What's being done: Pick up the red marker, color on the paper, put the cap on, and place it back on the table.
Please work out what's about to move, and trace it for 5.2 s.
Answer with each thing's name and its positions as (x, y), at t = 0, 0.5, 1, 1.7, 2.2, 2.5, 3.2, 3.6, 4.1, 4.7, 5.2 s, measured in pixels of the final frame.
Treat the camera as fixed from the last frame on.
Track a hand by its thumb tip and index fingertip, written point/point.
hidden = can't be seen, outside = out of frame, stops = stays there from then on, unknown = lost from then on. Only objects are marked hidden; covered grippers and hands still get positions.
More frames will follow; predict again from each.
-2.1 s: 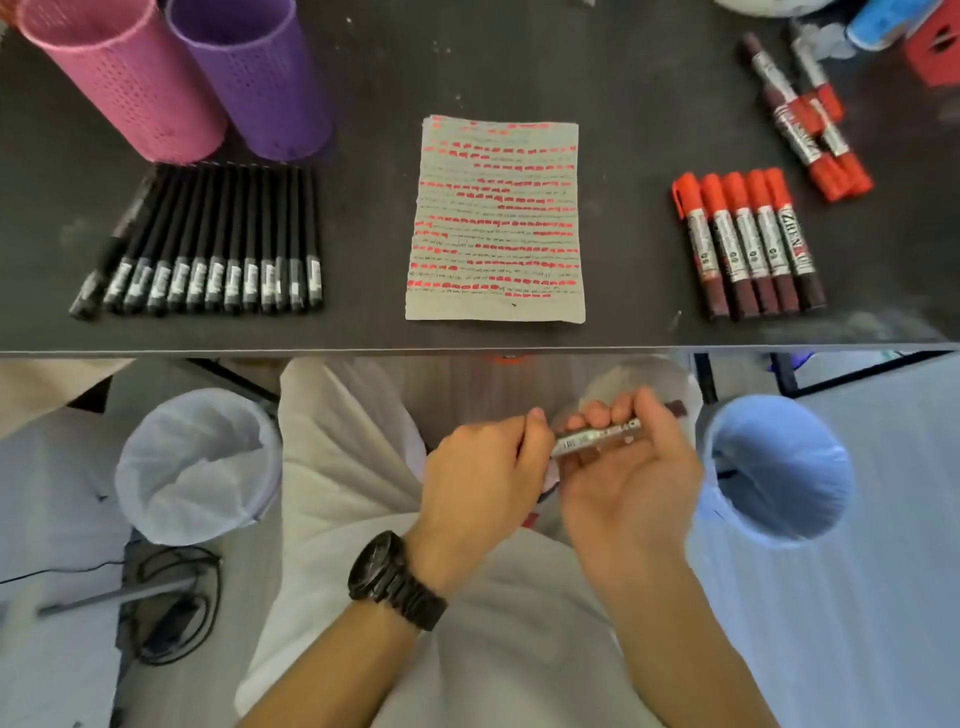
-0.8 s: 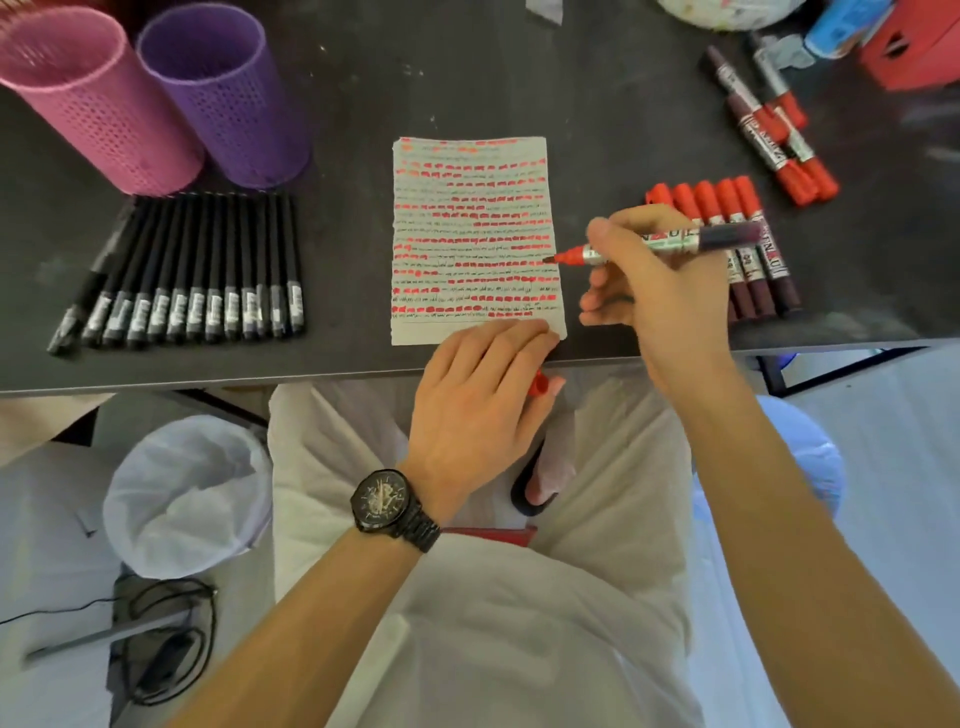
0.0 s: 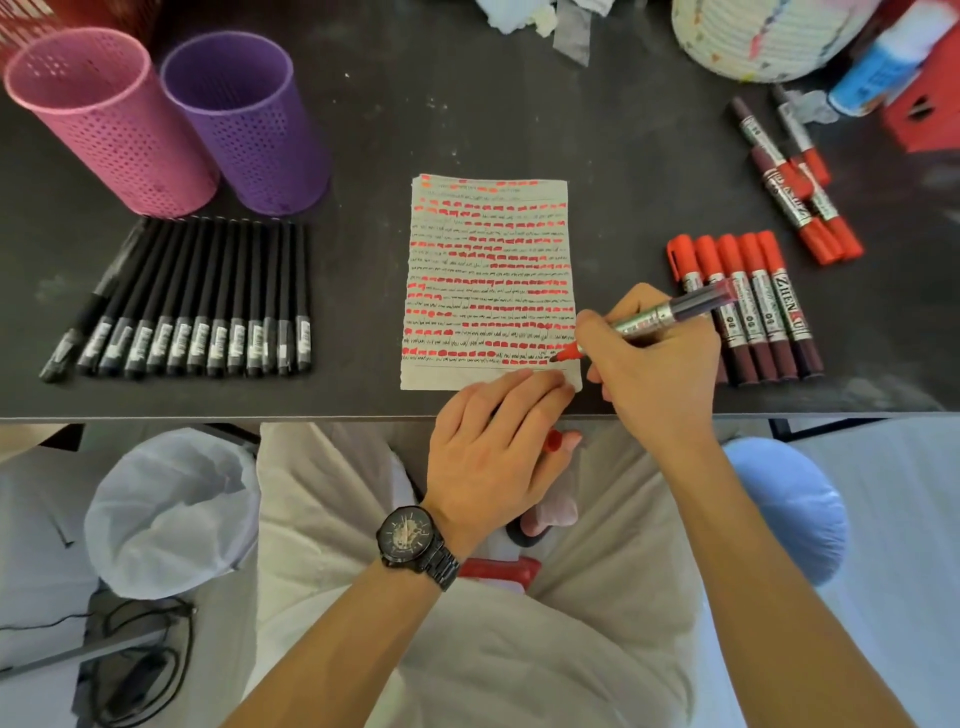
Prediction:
red marker: (645, 321) (640, 322) (642, 321) (678, 326) (659, 522) (619, 535) (533, 541) (518, 546) (500, 469) (593, 460) (571, 437)
red marker cap: (554, 440) (553, 440) (552, 440) (550, 436) (480, 509) (470, 537) (462, 533) (456, 529) (424, 414) (552, 414) (511, 389)
left hand: (567, 408)/(555, 374) (565, 409)/(554, 373) (564, 408)/(554, 374) (570, 417)/(562, 380) (520, 497)/(516, 501) (501, 533)/(502, 527) (499, 543)/(500, 514) (476, 545)/(487, 511) (358, 275)/(386, 336) (548, 255)/(497, 342) (523, 256)/(502, 323)
right hand: (586, 309)/(605, 338) (583, 310)/(601, 339) (587, 310)/(602, 343) (621, 275)/(627, 299) (659, 494)/(617, 491) (610, 517)/(596, 519) (523, 532)/(514, 528) (532, 543)/(505, 520) (524, 494)/(481, 445) (591, 464)/(571, 448) (544, 462)/(541, 440)

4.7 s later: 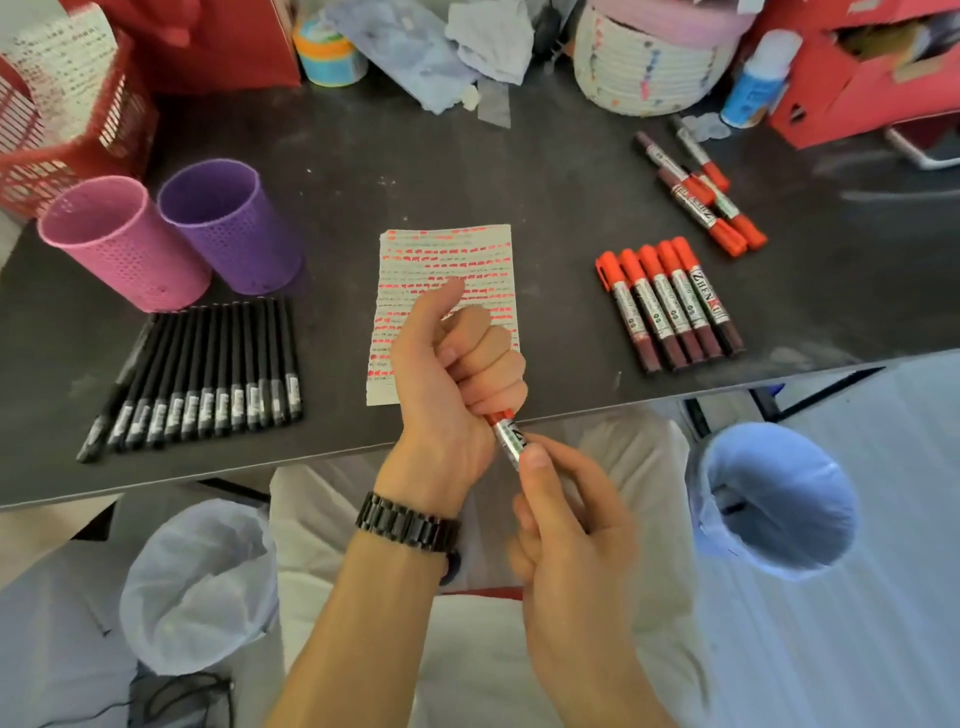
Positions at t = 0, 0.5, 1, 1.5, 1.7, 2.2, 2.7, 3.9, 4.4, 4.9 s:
red marker: (511, 440) (498, 428) (751, 260) (717, 282) stops
red marker: (698, 209) (698, 209) (698, 209) (698, 209) (698, 209) (684, 199) (675, 157) (579, 521) (633, 326) (590, 317)
red marker cap: (497, 416) (461, 402) (731, 235) (702, 246) stops
red marker cap: (727, 237) (727, 237) (727, 237) (727, 237) (727, 237) hidden hidden hidden (453, 442) (536, 446)
left hand: (468, 289)/(436, 364) (451, 293)/(441, 348) (421, 327)/(423, 308) (419, 328)/(422, 302) (417, 324)/(423, 301) (424, 339)/(419, 304) (423, 336)/(418, 304) (526, 504)/(515, 579) (476, 415)/(458, 451) (538, 415)/(522, 384)
right hand: (529, 450)/(514, 440) (498, 458)/(490, 438) (733, 294)/(758, 274) (722, 289)/(720, 277) (723, 285)/(724, 274) (696, 208)/(706, 203) (687, 179)/(697, 158) (602, 426)/(634, 488) (697, 276)/(589, 305) (534, 300)/(544, 324)

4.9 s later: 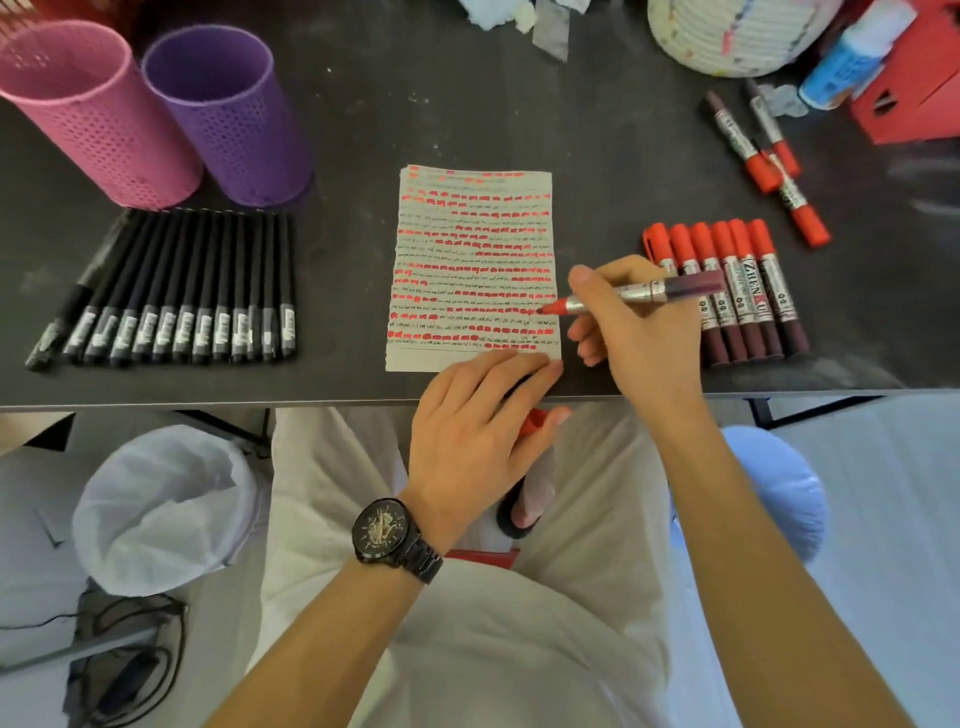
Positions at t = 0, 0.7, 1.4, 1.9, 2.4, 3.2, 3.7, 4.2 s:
red marker: (638, 294) (630, 310) (627, 311) (628, 310) (651, 305) (659, 408) (591, 498) (571, 476)
red marker cap: (535, 422) (533, 432) (531, 435) (531, 434) (533, 429) (491, 465) (454, 512) (473, 478)
left hand: (561, 394)/(547, 356) (554, 392)/(545, 354) (554, 390)/(545, 355) (555, 391)/(546, 355) (554, 392)/(545, 358) (523, 439)/(510, 449) (476, 504)/(478, 496) (456, 449)/(493, 486)
right hand: (580, 265)/(585, 294) (571, 298)/(587, 327) (570, 297)/(585, 326) (573, 297)/(587, 327) (591, 274)/(604, 317) (637, 380)/(625, 392) (576, 483)/(554, 486) (568, 445)/(533, 489)

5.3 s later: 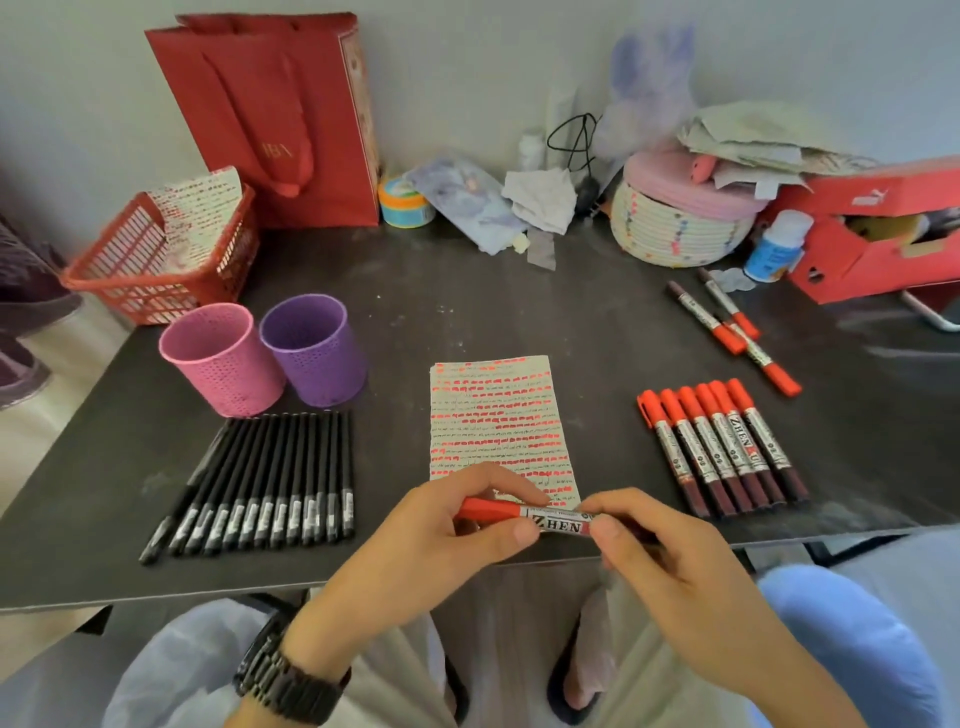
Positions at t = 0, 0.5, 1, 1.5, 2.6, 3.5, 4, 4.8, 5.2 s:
red marker: (559, 521) (542, 534) (505, 537) (538, 541) (811, 418) (779, 429) stops
red marker cap: (489, 512) (487, 495) (488, 510) (526, 521) (781, 381) (755, 391) stops
left hand: (537, 525)/(540, 498) (528, 523)/(496, 408) (460, 398)/(446, 455) (510, 399)/(490, 461) (492, 481)/(486, 451) (491, 483)/(484, 453) (490, 483)/(484, 452) (487, 485)/(486, 450) (489, 478)/(487, 438)
right hand: (587, 518)/(567, 513) (555, 541)/(528, 554) (520, 553)/(489, 575) (549, 557)/(538, 589) (810, 433)/(814, 421) (744, 425)/(774, 397) (745, 423)/(771, 400) (731, 335)/(745, 327) (713, 324)/(732, 320)

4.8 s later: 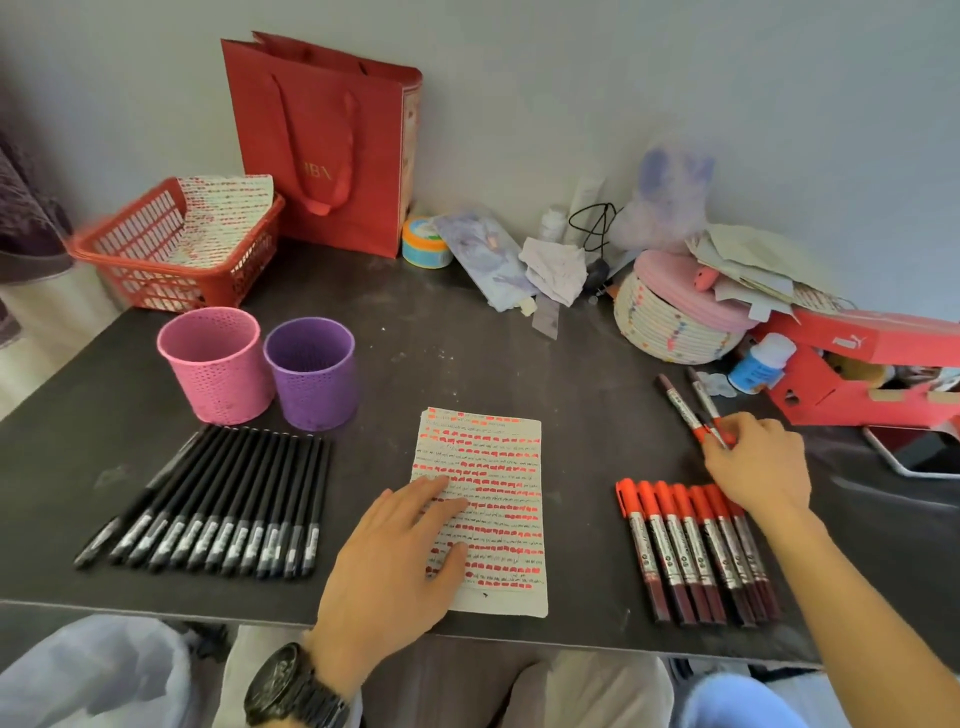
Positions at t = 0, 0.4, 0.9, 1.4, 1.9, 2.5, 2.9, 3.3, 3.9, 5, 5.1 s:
red marker: (689, 414) (682, 407) (682, 392) (590, 696) outside outside (652, 606) (616, 556) stops
red marker cap: (703, 437) (694, 430) (656, 439) (506, 703) outside outside (519, 697) (527, 675) stops
left hand: (459, 548)/(462, 509) (462, 541)/(466, 497) (461, 543)/(462, 502) (465, 631)/(469, 607) outside outside (546, 675)/(524, 664) (534, 644)/(536, 601) (531, 630)/(534, 596) stops
right hand: (711, 439)/(723, 434) (695, 425)/(713, 424) (659, 431)/(647, 428) (544, 707)/(527, 667) (580, 712)/outside (795, 672)/outside (706, 553)/(609, 561) (574, 513)/(593, 555) (567, 536)/(579, 567) stops

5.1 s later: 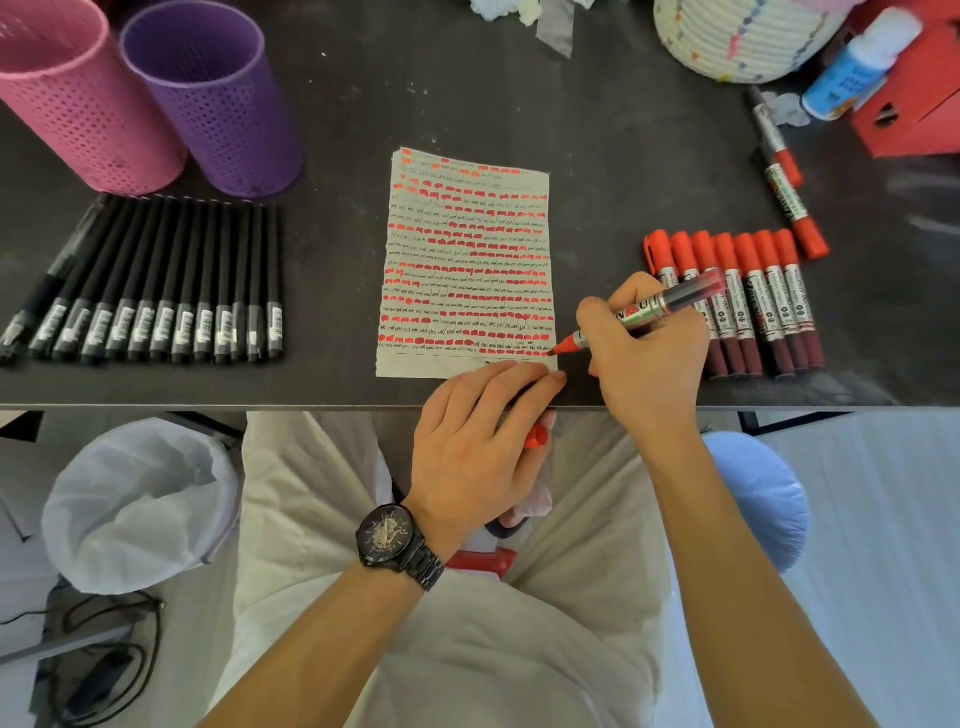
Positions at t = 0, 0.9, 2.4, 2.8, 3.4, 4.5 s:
red marker: (641, 314) (599, 516) (419, 518) (452, 536) (514, 480) (812, 301)
red marker cap: (535, 437) (444, 532) (381, 462) (421, 447) (485, 422) (805, 261)
left hand: (542, 400)/(546, 366) (482, 535)/(455, 517) (346, 350)/(395, 418) (427, 395)/(392, 479) (511, 330)/(521, 405) (448, 323)/(447, 290)
right hand: (592, 302)/(604, 332) (599, 495)/(582, 519) (433, 529)/(427, 564) (473, 540)/(461, 577) (545, 480)/(517, 516) (831, 295)/(828, 291)

